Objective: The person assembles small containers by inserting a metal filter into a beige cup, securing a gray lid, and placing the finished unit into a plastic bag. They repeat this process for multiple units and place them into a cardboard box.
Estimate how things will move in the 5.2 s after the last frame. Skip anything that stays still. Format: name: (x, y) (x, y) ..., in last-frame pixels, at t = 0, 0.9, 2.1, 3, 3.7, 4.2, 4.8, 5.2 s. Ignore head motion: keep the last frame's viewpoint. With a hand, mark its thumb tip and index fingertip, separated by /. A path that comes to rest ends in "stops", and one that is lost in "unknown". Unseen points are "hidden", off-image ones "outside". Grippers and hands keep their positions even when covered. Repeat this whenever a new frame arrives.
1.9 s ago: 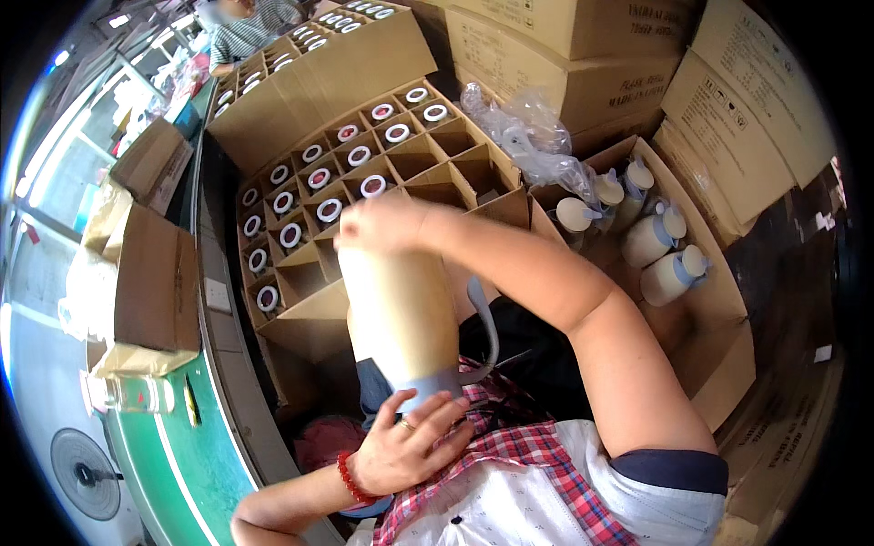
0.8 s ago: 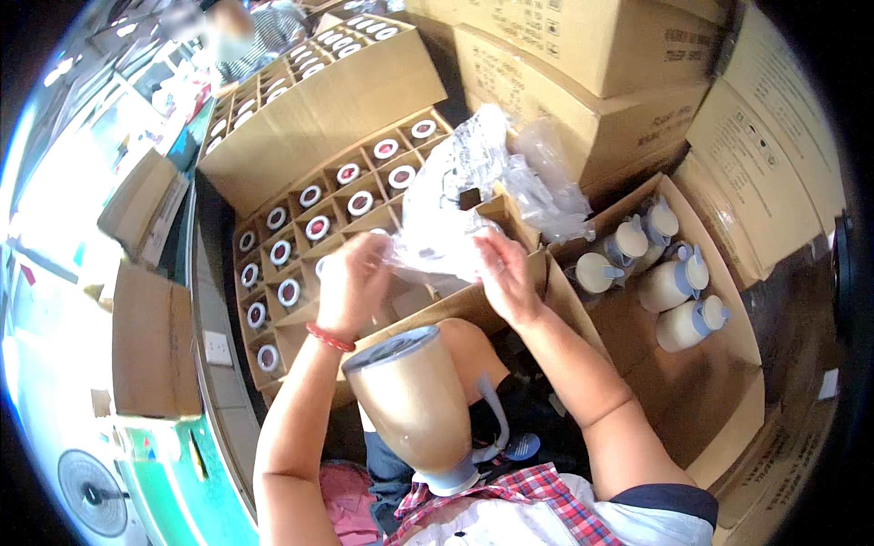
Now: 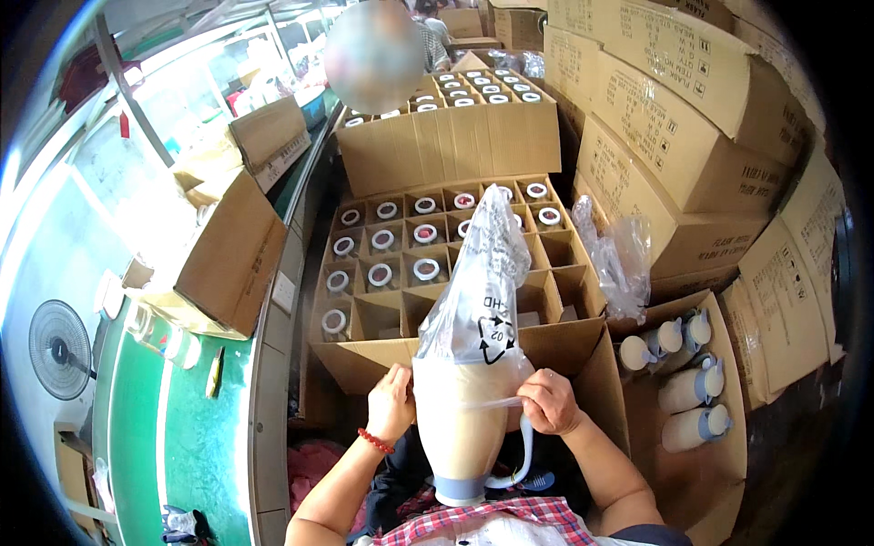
beige jug with gray handle: (463, 426) (464, 417) (120, 425) (115, 400) stops
clear plastic bag: (475, 300) (477, 401) (115, 425) (113, 400) stops
beige jug with gray handle: (630, 356) (630, 356) (678, 378) (487, 439) (504, 428) (478, 430) stops
round gray lid: hidden hidden hidden (495, 378) (500, 374) (481, 370) (468, 371) (462, 361)
left hand: (412, 391)/(412, 380) (505, 491)/(543, 473) (97, 428)/(115, 441) (458, 361)/(469, 372) (486, 441)/(519, 347) (458, 395)/(467, 330) (414, 349)/(448, 328) (490, 401)/(486, 332)
right hand: (525, 396)/(523, 393) (534, 538)/(522, 532) (702, 386)/(726, 354) (527, 392)/(525, 350) (475, 322)/(464, 316) (488, 313)/(460, 318) (499, 342)/(475, 336) (439, 308)/(408, 328)

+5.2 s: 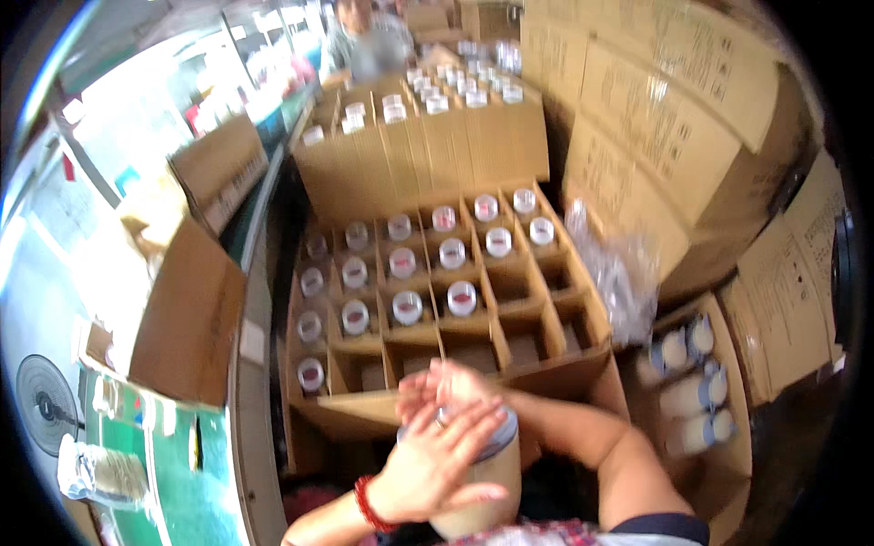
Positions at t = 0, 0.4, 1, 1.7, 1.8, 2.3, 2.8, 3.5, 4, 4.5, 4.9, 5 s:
beige jug with gray handle: (481, 489) (483, 471) (483, 471) (483, 471) (483, 471) (483, 471) (483, 471) (483, 471) (483, 471) (483, 471) (483, 471) (494, 477)
round gray lid: (467, 430) (474, 396) (345, 349) (292, 439) (287, 452) (284, 435) (314, 363) (364, 379) (353, 369) (405, 354) (479, 410) (485, 415)
silver flask liner with white ring: (311, 375) (311, 375) (311, 375) (311, 375) (311, 375) (310, 367) (397, 352) (462, 415) (473, 443) (484, 439) (484, 439) hidden
left hand: (507, 490)/(498, 413) (497, 429)/(481, 370) (325, 367)/(324, 350) (293, 449)/(300, 443) (301, 454)/(313, 453) (306, 429)/(324, 410) (339, 351)/(378, 328) (388, 387)/(439, 366) (375, 392)/(414, 376) (374, 391)/(370, 366) (431, 415)/(454, 407) (437, 428)/(456, 421)
right hand: (434, 360)/(400, 383) (452, 349)/(429, 361) (373, 359)/(362, 285) (355, 375)/(336, 361) (345, 381)/(327, 368) (329, 376)/(326, 363) (449, 370)/(421, 318) (491, 427)/(463, 392) (489, 455)/(480, 428) (476, 327)/(466, 318) (533, 408)/(516, 409) (544, 415)/(525, 416)

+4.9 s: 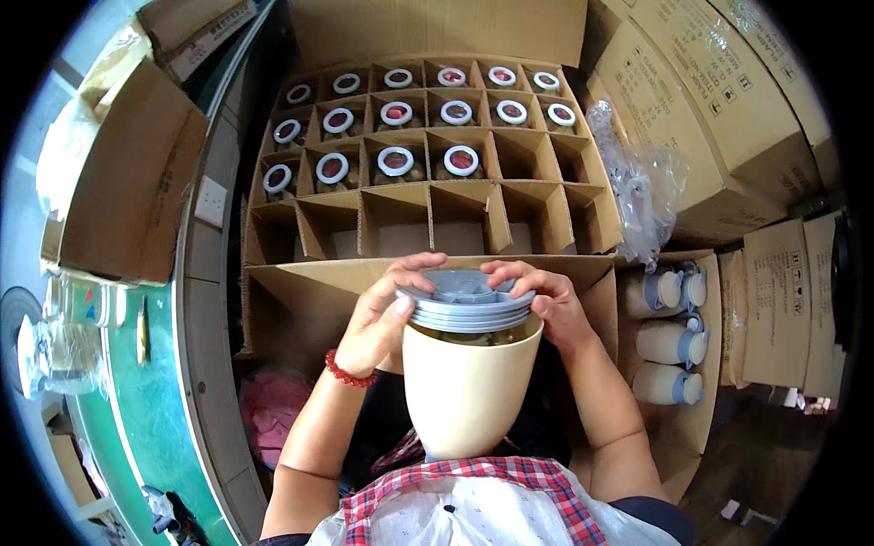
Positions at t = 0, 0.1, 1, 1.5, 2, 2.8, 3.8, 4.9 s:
beige jug with gray handle: (467, 382) (469, 383) (465, 394) (463, 388) (466, 382) (465, 390) (445, 382) (463, 389)
round gray lid: (467, 298) (474, 306) (491, 315) (487, 314) (489, 310) (480, 329) (445, 326) (470, 320)
left hand: (406, 297)/(435, 289) (412, 316)/(437, 308) (482, 353)/(488, 321) (516, 350)/(532, 328) (527, 345)/(529, 316) (488, 371)/(499, 354) (381, 313)/(408, 325) (490, 358)/(482, 343)
right hand: (534, 307)/(510, 303) (548, 319)/(522, 315) (507, 240)/(449, 262) (481, 232)/(434, 261) (468, 229)/(428, 254) (460, 260)/(425, 287) (493, 297)/(486, 299) (452, 257)/(417, 288)

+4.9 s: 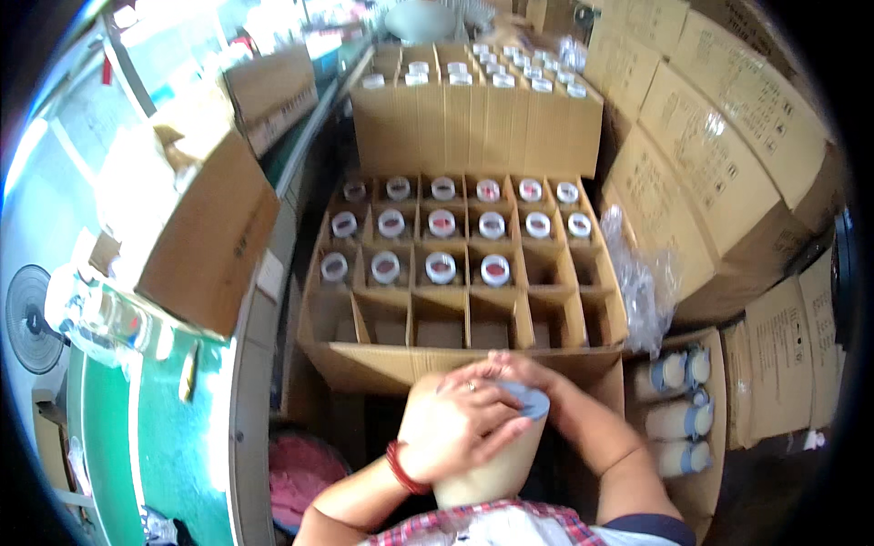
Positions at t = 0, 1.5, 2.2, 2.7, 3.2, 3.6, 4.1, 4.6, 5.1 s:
beige jug with gray handle: (489, 461) (491, 465) (461, 495) (516, 486) (519, 487) (522, 487) (468, 443) (494, 446) (494, 446)
round gray lid: (503, 401) (491, 412) (472, 491) (551, 461) (559, 461) (576, 467) (479, 379) (508, 385) (508, 385)
clear plastic bag: hidden hidden (665, 291) (665, 291) (665, 291) (665, 291) (665, 291) (682, 262) (610, 251)
left hand: (520, 426)/(513, 416) (498, 438)/(503, 427) (467, 413)/(483, 428) (488, 499)/(468, 503) (480, 516)/(469, 504) outside (416, 464)/(410, 453) (428, 426)/(429, 403) (583, 274)/(584, 268)
right hand: (488, 352)/(456, 376) (478, 372)/(438, 376) (491, 511)/(512, 474) (556, 470)/(570, 472) (563, 480)/(581, 466) (575, 462)/(585, 484) (679, 318)/(661, 337) (691, 272)/(682, 277) (604, 295)/(605, 295)

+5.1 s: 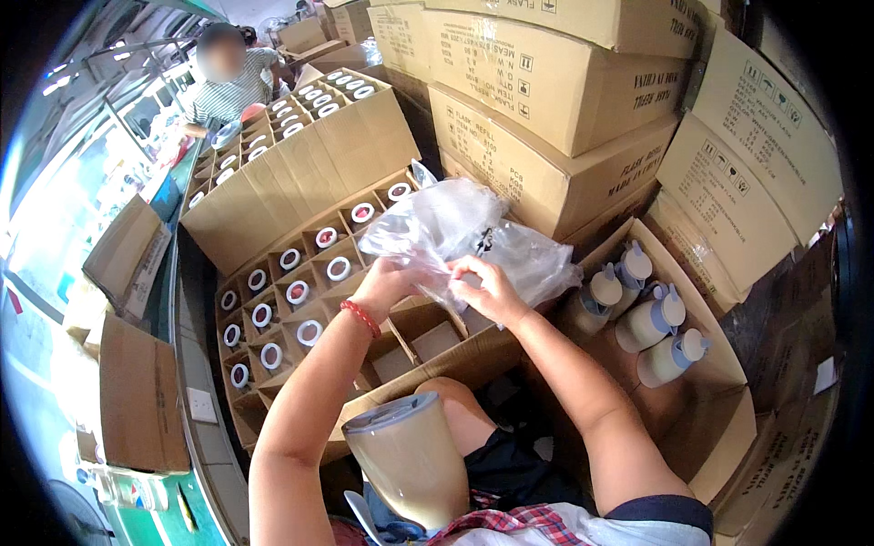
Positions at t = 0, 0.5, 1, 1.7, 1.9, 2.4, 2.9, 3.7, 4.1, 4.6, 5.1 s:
beige jug with gray handle: (410, 467) (410, 467) (410, 467) (410, 467) (410, 467) (431, 478) (380, 512) outside outside outside outside
round gray lid: (391, 414) (391, 414) (391, 414) (391, 414) (391, 414) (391, 422) (322, 474) hidden hidden hidden hidden
clear plastic bag: (434, 235) (398, 185) (387, 308) (364, 370) (371, 381) (432, 464) (389, 520) outside outside outside outside
beige jug with gray handle: (675, 361) (675, 361) (675, 361) (675, 361) (675, 361) (675, 361) (675, 361) (675, 361) (675, 361) (667, 371) (628, 366)
left hand: (422, 272)/(424, 264) (361, 233)/(363, 233) (323, 361)/(319, 366) (339, 432)/(335, 439) (347, 469)/(356, 466) outside outside outside (116, 491)/(113, 486) (239, 450)/(223, 423) (403, 465)/(390, 422)
right hand: (455, 278)/(457, 278) (459, 221)/(460, 218) (492, 248)/(495, 243) (441, 378)/(442, 380) (467, 409)/(455, 412) (534, 510)/(527, 516) (467, 492)/(447, 478) (529, 406)/(517, 398) (687, 369)/(698, 356) (683, 375)/(698, 341) (686, 419)/(700, 367)

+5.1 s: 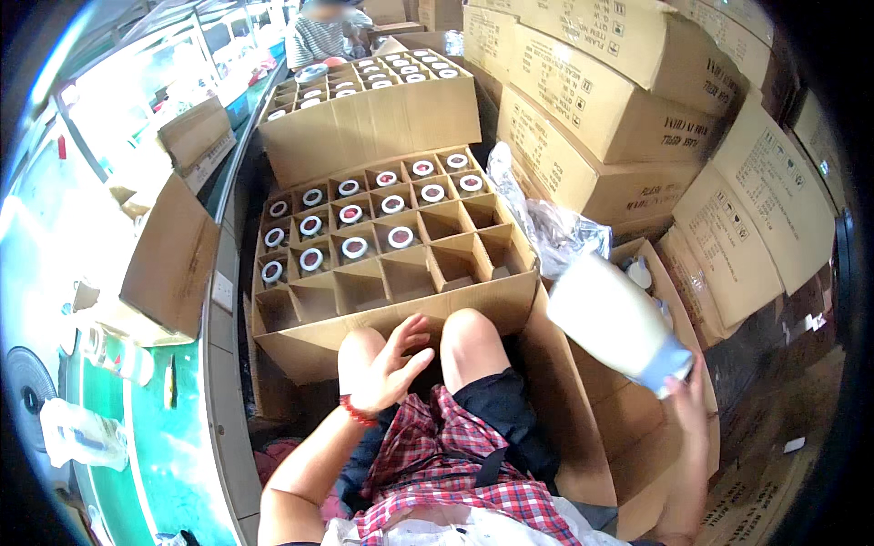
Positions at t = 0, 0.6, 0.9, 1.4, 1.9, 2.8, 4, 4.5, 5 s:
beige jug with gray handle: (617, 322) (403, 401) (415, 383) (415, 351) (408, 361) (400, 366) (419, 370) stops
round gray lid: (571, 283) (384, 342) (401, 335) (404, 319) (394, 315) (402, 321) (373, 259) (296, 236) (319, 238)
left hand: (422, 353)/(419, 316) (346, 335)/(359, 334) (366, 338)/(381, 309) (352, 295)/(371, 276) (421, 395)/(442, 296) (467, 402)/(459, 308) (358, 275)/(354, 253) (311, 273)/(297, 249) (327, 266)/(315, 246)
right hand: (662, 379)/(677, 349) (407, 344)/(399, 332) (396, 295)/(381, 302) (404, 279)/(392, 281) (362, 287)/(347, 308) (372, 285)/(361, 297) (398, 246)/(383, 264) (360, 269)/(344, 208) (345, 280)/(342, 227)

